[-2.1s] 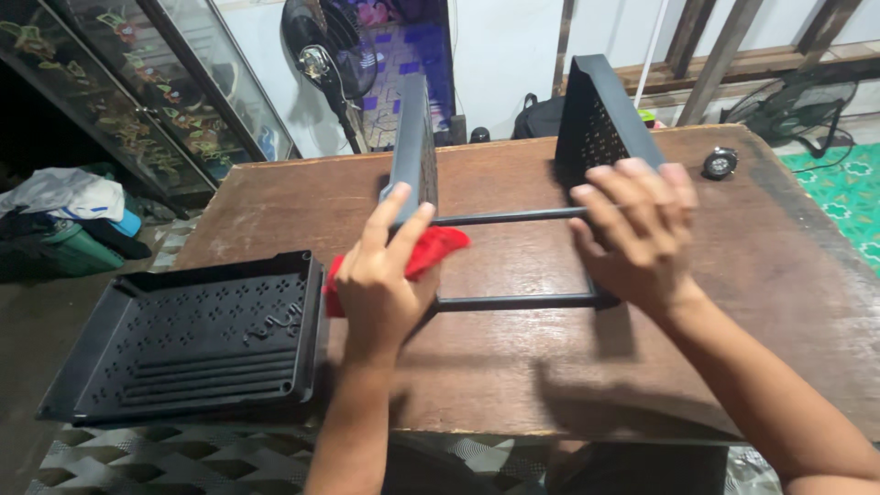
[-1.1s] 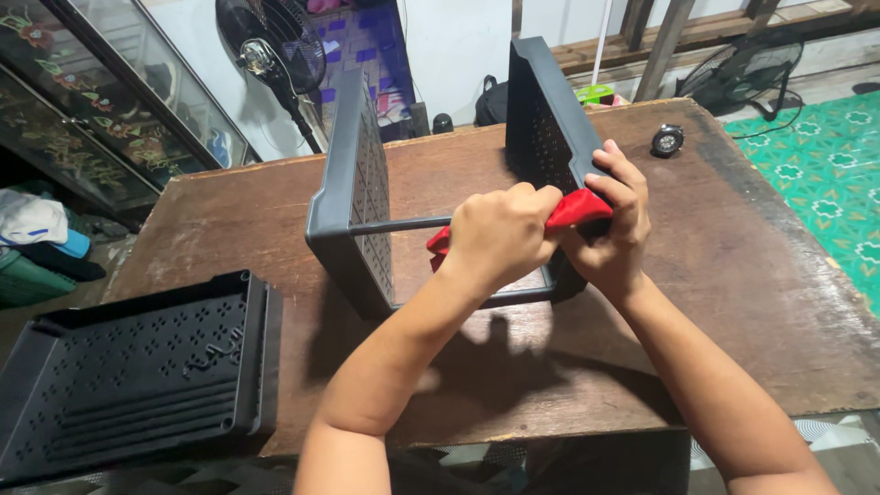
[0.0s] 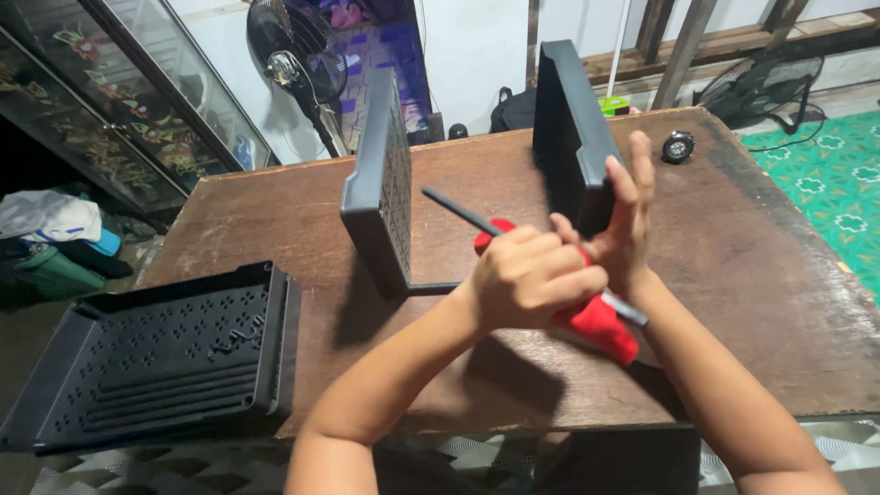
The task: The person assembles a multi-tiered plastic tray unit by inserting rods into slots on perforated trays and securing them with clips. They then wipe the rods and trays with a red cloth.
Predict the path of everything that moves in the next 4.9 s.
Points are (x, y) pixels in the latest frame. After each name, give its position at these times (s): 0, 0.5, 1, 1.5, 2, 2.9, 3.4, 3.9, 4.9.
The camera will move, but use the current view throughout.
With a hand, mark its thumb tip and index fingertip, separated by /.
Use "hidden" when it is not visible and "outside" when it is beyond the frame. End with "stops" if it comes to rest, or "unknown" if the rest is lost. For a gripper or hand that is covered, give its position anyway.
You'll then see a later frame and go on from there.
red cloth: (591, 319) (473, 313) (485, 299) (482, 277) (488, 294) (482, 283) (483, 290) (486, 273) (502, 282)
black rod: (529, 254) (461, 276) (501, 235) (491, 235) (484, 245) (482, 233) (447, 265) (488, 272) (459, 232)
left hand: (585, 279)/(592, 279) (426, 280)/(449, 256) (459, 275)/(470, 252) (439, 276)/(462, 261) (465, 322)/(483, 280) (450, 294)/(468, 261) (467, 284)/(474, 278) (463, 247)/(476, 245) (476, 267)/(484, 262)
right hand: (554, 212)/(613, 168) (497, 315)/(491, 280) (530, 282)/(528, 258) (525, 284)/(526, 263) (522, 289)/(515, 273) (519, 281)/(513, 267) (504, 304)/(497, 290) (518, 323)/(533, 314) (505, 331)/(520, 319)

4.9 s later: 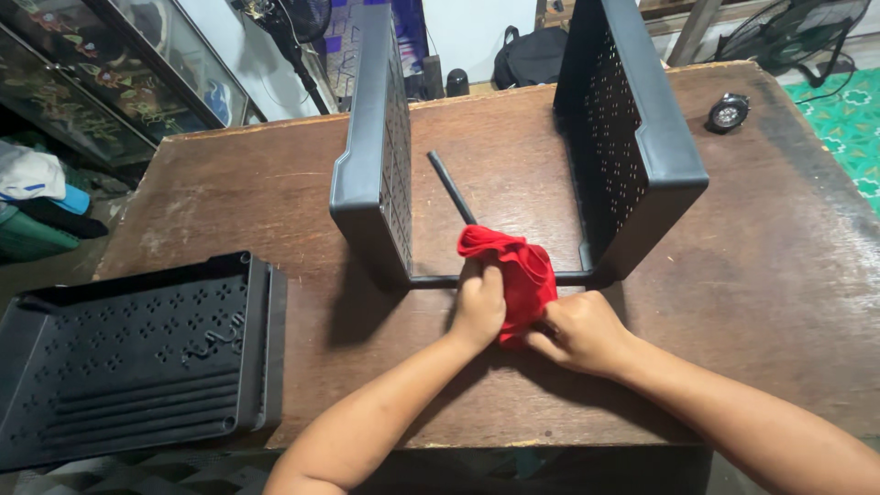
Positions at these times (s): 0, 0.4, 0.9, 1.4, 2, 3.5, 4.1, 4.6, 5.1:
red cloth: (517, 278) (509, 293) (441, 334) (426, 338) stops
black rod: (470, 221) (533, 230) (480, 318) (471, 324) (475, 330) (478, 318) stops
left hand: (488, 261)/(497, 254) (499, 277)/(491, 258) (435, 335)/(428, 316) (424, 340)/(416, 321) (429, 343)/(422, 324) (419, 336)/(413, 320) stops
right hand: (523, 339)/(540, 325) (560, 292)/(568, 281) (527, 321)/(525, 289) (521, 332)/(521, 311) (518, 341)/(537, 329) (562, 310)/(561, 293) (553, 311)/(559, 284) stops

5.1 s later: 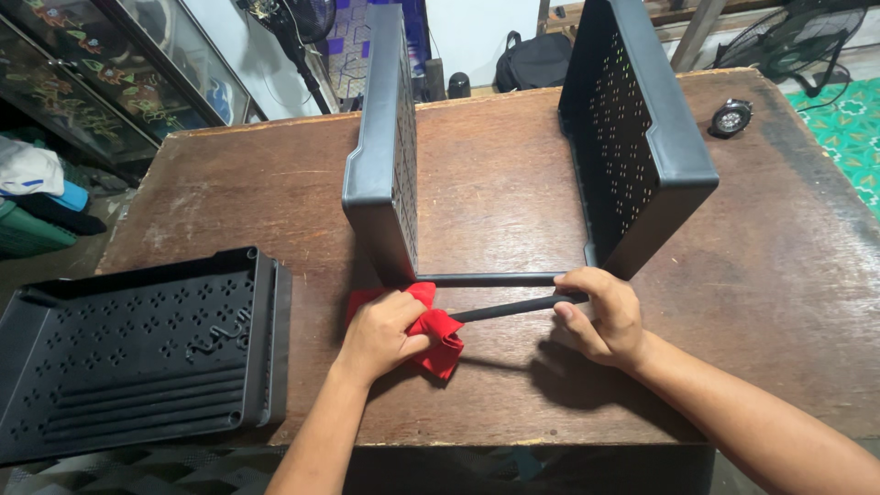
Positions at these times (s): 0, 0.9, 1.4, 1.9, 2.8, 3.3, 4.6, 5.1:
red cloth: (435, 336) (436, 335) (436, 337) (433, 334) (396, 306) (535, 293) (516, 247) (452, 370)
black rod: (484, 313) (486, 313) (481, 318) (485, 323) (476, 315) (464, 236) (470, 157) (494, 326)
left hand: (427, 333)/(420, 318) (427, 333)/(421, 318) (433, 338)/(417, 324) (436, 338)/(419, 312) (373, 295)/(385, 285) (511, 271)/(508, 263) (503, 198)/(510, 217) (457, 358)/(446, 339)
right hand: (561, 306)/(565, 279) (560, 305)/(563, 284) (526, 330)/(513, 296) (514, 334)/(507, 313) (516, 330)/(513, 311) (538, 328)/(523, 316) (535, 312)/(544, 291) (522, 341)/(504, 306)

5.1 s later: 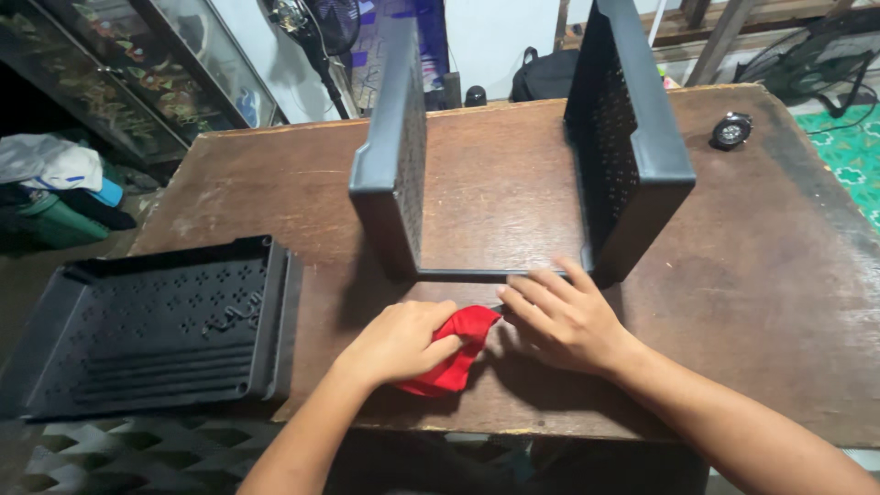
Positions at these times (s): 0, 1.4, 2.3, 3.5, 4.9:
red cloth: (454, 351) outside (89, 321) (98, 322) (402, 301)
black rod: (495, 311) (105, 362) (157, 354) hidden hidden
left hand: (459, 339)/(449, 322) outside (17, 327)/(34, 308) (63, 303)/(78, 288) (414, 262)/(394, 248)
right hand: (521, 326)/(505, 290) (165, 339)/(163, 331) (197, 337)/(194, 334) (235, 343)/(212, 344) (475, 287)/(485, 264)

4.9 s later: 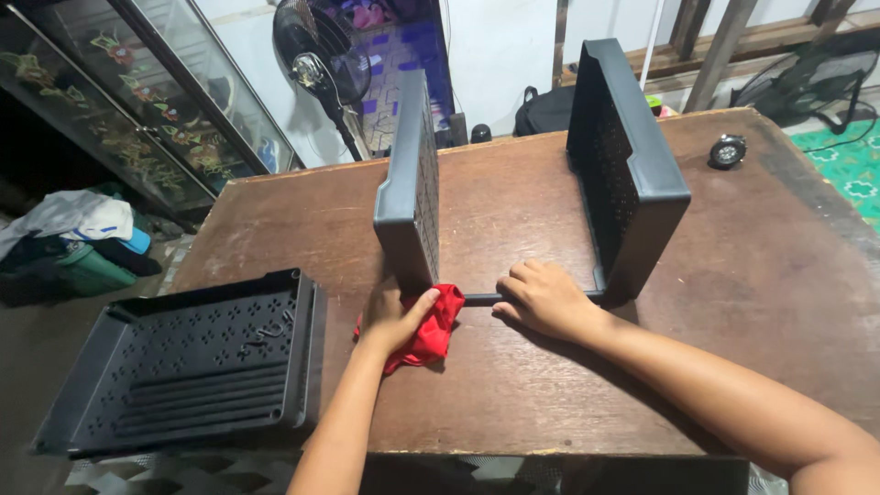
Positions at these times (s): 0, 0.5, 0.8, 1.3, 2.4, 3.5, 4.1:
red cloth: (426, 330) (430, 329) (428, 327) (421, 326) (396, 315) (470, 354) (529, 336)
black rod: (506, 298) (510, 301) (509, 301) (511, 303) (511, 301) (515, 301) (526, 301)
black perforated tray: (411, 186) (410, 187) (399, 185) (401, 184) (401, 190) (420, 205) (420, 205)
left hand: (436, 292)/(415, 280) (430, 286)/(419, 294) (424, 284)/(419, 296) (419, 283)/(408, 292) (401, 271)/(391, 253) (502, 311)/(492, 286) (594, 306)/(576, 287)
right hand: (496, 313)/(504, 290) (495, 309)/(509, 297) (495, 309)/(508, 296) (496, 311)/(498, 295) (496, 314)/(501, 299) (525, 320)/(521, 298) (618, 276)/(680, 214)

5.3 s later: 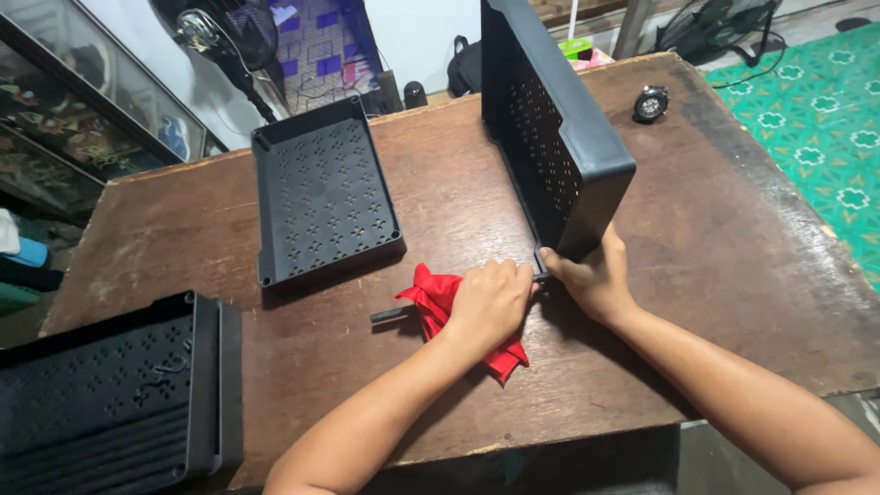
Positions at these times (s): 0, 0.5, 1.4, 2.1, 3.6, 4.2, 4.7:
red cloth: (448, 316) (475, 325) (458, 325) (424, 343) (348, 309) (537, 254) (473, 293)
black rod: (461, 296) (459, 298) (445, 299) (421, 320) (399, 308) (361, 298) (423, 285)
black perforated tray: (550, 131) (545, 134) (585, 120) (552, 157) (485, 174) stops
left hand: (540, 289)/(517, 282) (547, 282)/(527, 285) (530, 274)/(503, 287) (507, 307)/(474, 310) (450, 322)/(424, 299) (382, 295)/(378, 270) (427, 277)/(431, 279)
right hand: (543, 248)/(570, 221) (548, 250)/(571, 225) (574, 234)/(589, 214) (558, 237)/(563, 224) (470, 345)/(453, 293) (532, 250)/(541, 204) (468, 288)/(473, 261)

